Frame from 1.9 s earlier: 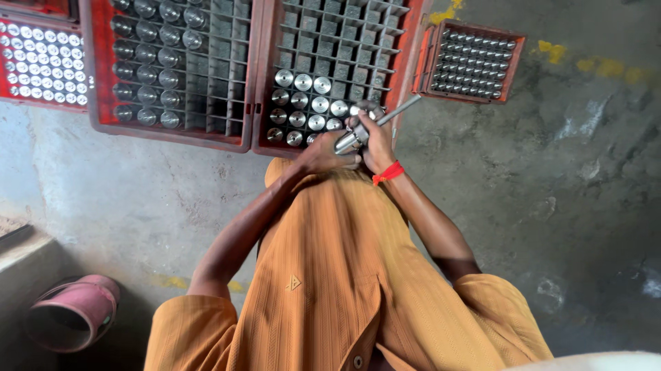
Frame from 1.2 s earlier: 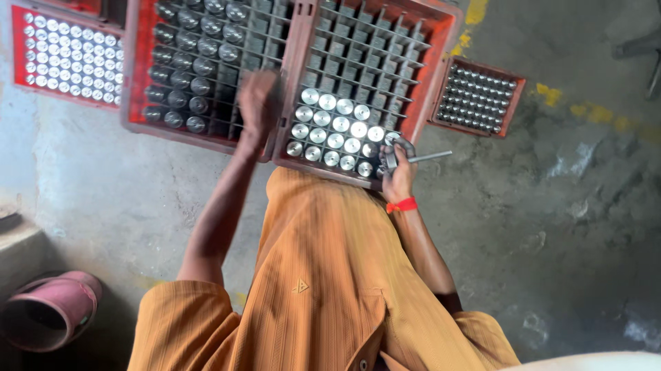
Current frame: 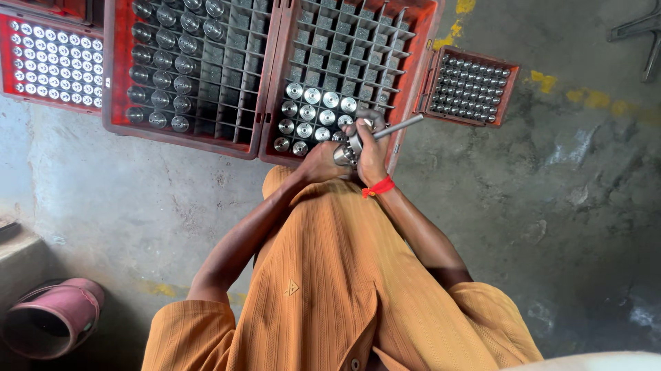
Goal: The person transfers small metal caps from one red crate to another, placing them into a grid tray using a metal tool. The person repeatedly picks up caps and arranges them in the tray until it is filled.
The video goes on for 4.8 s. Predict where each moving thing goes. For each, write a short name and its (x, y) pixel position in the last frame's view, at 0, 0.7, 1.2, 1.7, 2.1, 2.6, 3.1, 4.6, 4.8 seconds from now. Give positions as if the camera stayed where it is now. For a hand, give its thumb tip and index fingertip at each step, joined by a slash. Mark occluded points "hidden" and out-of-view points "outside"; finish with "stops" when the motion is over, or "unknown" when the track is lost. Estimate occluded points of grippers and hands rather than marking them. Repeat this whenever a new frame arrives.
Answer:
metal ring gauge with rod handle: (368, 137) (426, 130) (430, 122) (425, 80) (429, 75) (465, 109) (376, 151) (427, 138) (417, 149)
shiny cylindrical metal cap: (344, 155) (361, 119) (370, 107) stops
shiny cylindrical metal cap: (214, 29) (214, 29) (214, 29) (214, 29) (214, 29) (214, 29) (210, 36) (379, 110) (388, 110)
left hand: (346, 169)/(341, 160) (356, 136)/(355, 110) (249, 90)/(253, 73) (107, 89)/(120, 98) (116, 96)/(127, 102) (167, 71)/(152, 61) (231, 38)/(210, 24) (362, 128)/(380, 112) (316, 107)/(326, 99)
right hand: (360, 121)/(360, 116) (423, 112)/(426, 107) (430, 99)/(424, 97) (399, 77)/(408, 78) (402, 76)/(411, 62) (480, 83)/(457, 81) (379, 137)/(368, 140) (427, 123)/(431, 115) (419, 134)/(419, 128)

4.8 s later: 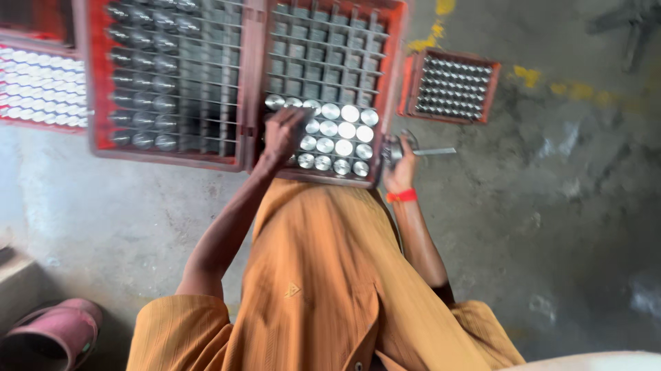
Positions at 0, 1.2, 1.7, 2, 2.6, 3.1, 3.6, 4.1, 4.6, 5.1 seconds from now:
metal ring gauge with rod handle: (403, 151) (343, 132) (350, 145) (354, 142) (378, 149) (366, 167) (347, 131) (353, 139) (393, 131) (380, 164)
shiny cylindrical metal cap: (188, 25) (314, 152) (327, 161) (328, 158) (277, 82) stops
shiny cylindrical metal cap: (186, 4) (186, 4) (186, 4) (186, 4) (186, 4) (191, 3) (302, 141) (326, 155) (296, 93) (296, 86)
left hand: (300, 115)/(309, 107) (323, 163)/(316, 146) (333, 178)/(326, 166) (337, 174)/(332, 155) (252, 63)/(259, 62) (217, 10)/outside (317, 146)/(307, 129) (338, 174)/(331, 157) (299, 111)/(307, 91) (216, 3)/outside
right hand: (404, 137)/(404, 130) (336, 117)/(337, 113) (337, 134)/(335, 127) (346, 130)/(345, 124) (381, 129)/(380, 126) (369, 153)/(358, 156) (339, 119)/(341, 114) (342, 125)/(340, 120) (392, 113)/(395, 108) (380, 149)/(381, 144)

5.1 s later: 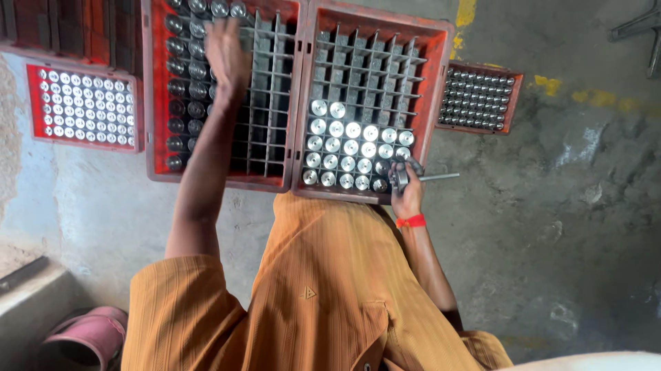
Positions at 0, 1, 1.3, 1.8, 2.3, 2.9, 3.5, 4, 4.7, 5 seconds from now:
metal ring gauge with rod handle: (407, 177) (383, 171) (379, 151) (383, 168) (415, 154) (393, 163) (376, 159) (389, 163) (405, 171) (393, 164)
shiny cylindrical metal cap: (238, 10) (269, 96) (352, 168) (365, 180) (349, 111) stops
shiny cylindrical metal cap: (214, 146) (214, 146) (214, 146) (214, 146) (214, 146) (214, 146) (320, 148) (368, 176) (371, 113) (371, 113)
left hand: (255, 30)/(244, 11) (289, 98)/(295, 103) (352, 180)/(349, 165) (368, 195)/(361, 181) (337, 117)/(350, 102) (226, 139)/(209, 135) (331, 152)/(321, 148) (372, 188)/(364, 170) (283, 136)/(287, 125) (208, 156)/(203, 157)
right hand: (407, 163)/(408, 158) (380, 160)/(381, 155) (370, 137)/(372, 133) (373, 155)/(372, 150) (412, 141)/(415, 136) (388, 150)/(389, 146) (369, 145)/(370, 139) (383, 149)/(384, 144) (401, 155)/(403, 150) (388, 152)/(390, 147)

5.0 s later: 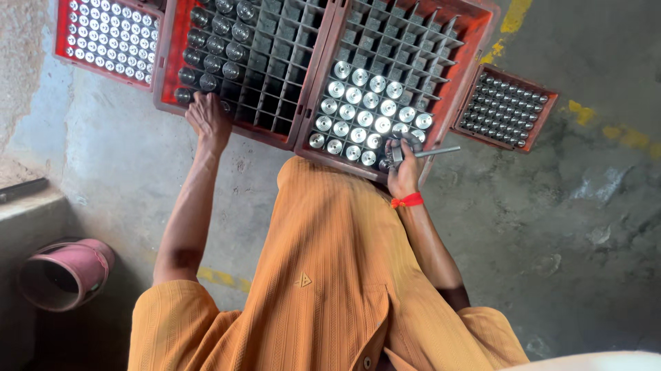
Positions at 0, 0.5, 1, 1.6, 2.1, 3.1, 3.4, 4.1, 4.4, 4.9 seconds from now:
metal ring gauge with rod handle: (405, 155) (395, 153) (403, 151) (443, 158) (416, 165) (407, 152) (410, 147) (439, 157) (428, 168) (404, 165)
shiny cylindrical metal cap: (223, 106) (266, 81) (386, 157) (415, 96) stops
shiny cylindrical metal cap: (231, 70) (231, 70) (231, 70) (231, 70) (231, 70) (354, 131) (384, 154) (431, 103) stops
shiny cylindrical metal cap: (236, 52) (236, 52) (236, 52) (236, 52) (236, 52) (236, 52) (236, 52) (236, 52) (236, 52) (219, 55)
left hand: (221, 106)/(216, 105) (286, 99)/(275, 78) (381, 170)/(380, 147) (386, 99)/(408, 90) (242, 70)/(219, 54) (365, 141)/(358, 123) (380, 170)/(379, 149) (388, 111)/(413, 101) (272, 72)/(268, 52) (243, 64)/(219, 46)
right hand: (403, 140)/(406, 136) (391, 140)/(394, 135) (398, 132)/(399, 129) (447, 145)/(452, 139) (416, 150)/(420, 147) (405, 138)/(408, 132) (405, 128)/(407, 124) (443, 142)/(449, 137) (428, 152)/(431, 147) (402, 150)/(405, 146)

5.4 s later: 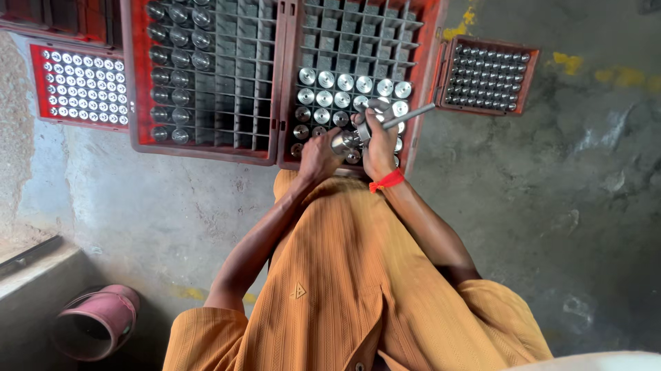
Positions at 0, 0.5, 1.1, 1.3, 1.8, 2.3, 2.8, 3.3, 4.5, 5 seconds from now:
metal ring gauge with rod handle: (375, 127) (383, 138) (416, 135) (411, 151) (398, 158) (376, 130) (384, 139) (431, 129) (380, 140) (379, 141)
shiny cylindrical metal cap: (344, 141) (362, 152) (307, 56) stops
shiny cylindrical metal cap: (203, 62) (203, 62) (203, 62) (203, 62) (189, 66) (344, 147) (361, 154) (329, 72) (330, 60) (330, 60)
shiny cylindrical metal cap: (203, 40) (203, 40) (203, 40) (203, 40) (203, 40) (203, 40) (203, 40) (203, 40) (306, 113) (362, 156)
left hand: (347, 150)/(342, 132) (365, 169)/(358, 153) (306, 60)/(316, 40) (265, 63)/(270, 51) (215, 72)/(193, 55) (346, 158)/(342, 142) (366, 171)/(360, 154) (322, 85)/(331, 63) (312, 114)/(311, 110) (364, 176)/(360, 163)
right hand: (367, 114)/(370, 109) (374, 123)/(374, 118) (416, 119)/(420, 114) (411, 135)/(413, 130) (394, 144)/(396, 139) (367, 116)/(368, 112) (373, 123)/(371, 119) (429, 112)/(433, 107) (373, 128)/(375, 122) (367, 130)/(367, 123)

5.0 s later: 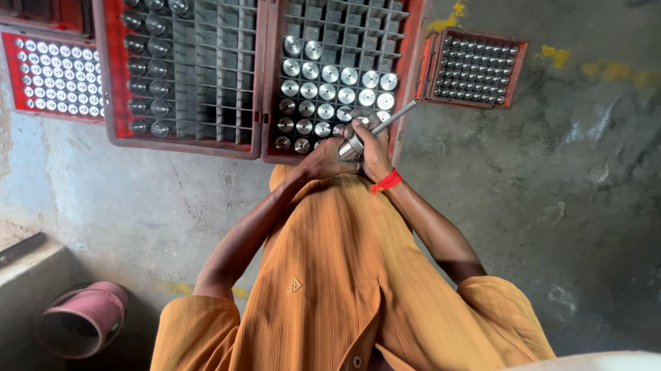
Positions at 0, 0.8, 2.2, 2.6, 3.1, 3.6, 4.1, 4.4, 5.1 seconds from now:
metal ring gauge with rod handle: (367, 134) (404, 149) (377, 132) (414, 135) (400, 158) (386, 157) (361, 122) (369, 130) (421, 141)
shiny cylindrical metal cap: (349, 149) (333, 53) (333, 53) (333, 53) (333, 53) (333, 53) (333, 53) (333, 53) hidden
shiny cylindrical metal cap: (180, 5) (180, 5) (353, 147) (349, 57) stops
shiny cylindrical metal cap: outside outside outside outside outside (175, 8) (338, 141) (351, 145) (367, 63)
left hand: (352, 170)/(348, 157) (262, 36)/(263, 21) (357, 163)/(353, 145) (341, 64)/(357, 44) outside (213, 20)/(189, 4) (340, 153)/(336, 134) (356, 165)/(350, 148) (323, 53)/(336, 41)
right hand: (355, 123)/(354, 116) (401, 132)/(405, 126) (371, 117)/(370, 111) (413, 118)/(418, 111) (398, 143)/(402, 137) (382, 144)/(385, 139) (354, 107)/(355, 103) (358, 118)/(358, 113) (427, 124)/(425, 121)

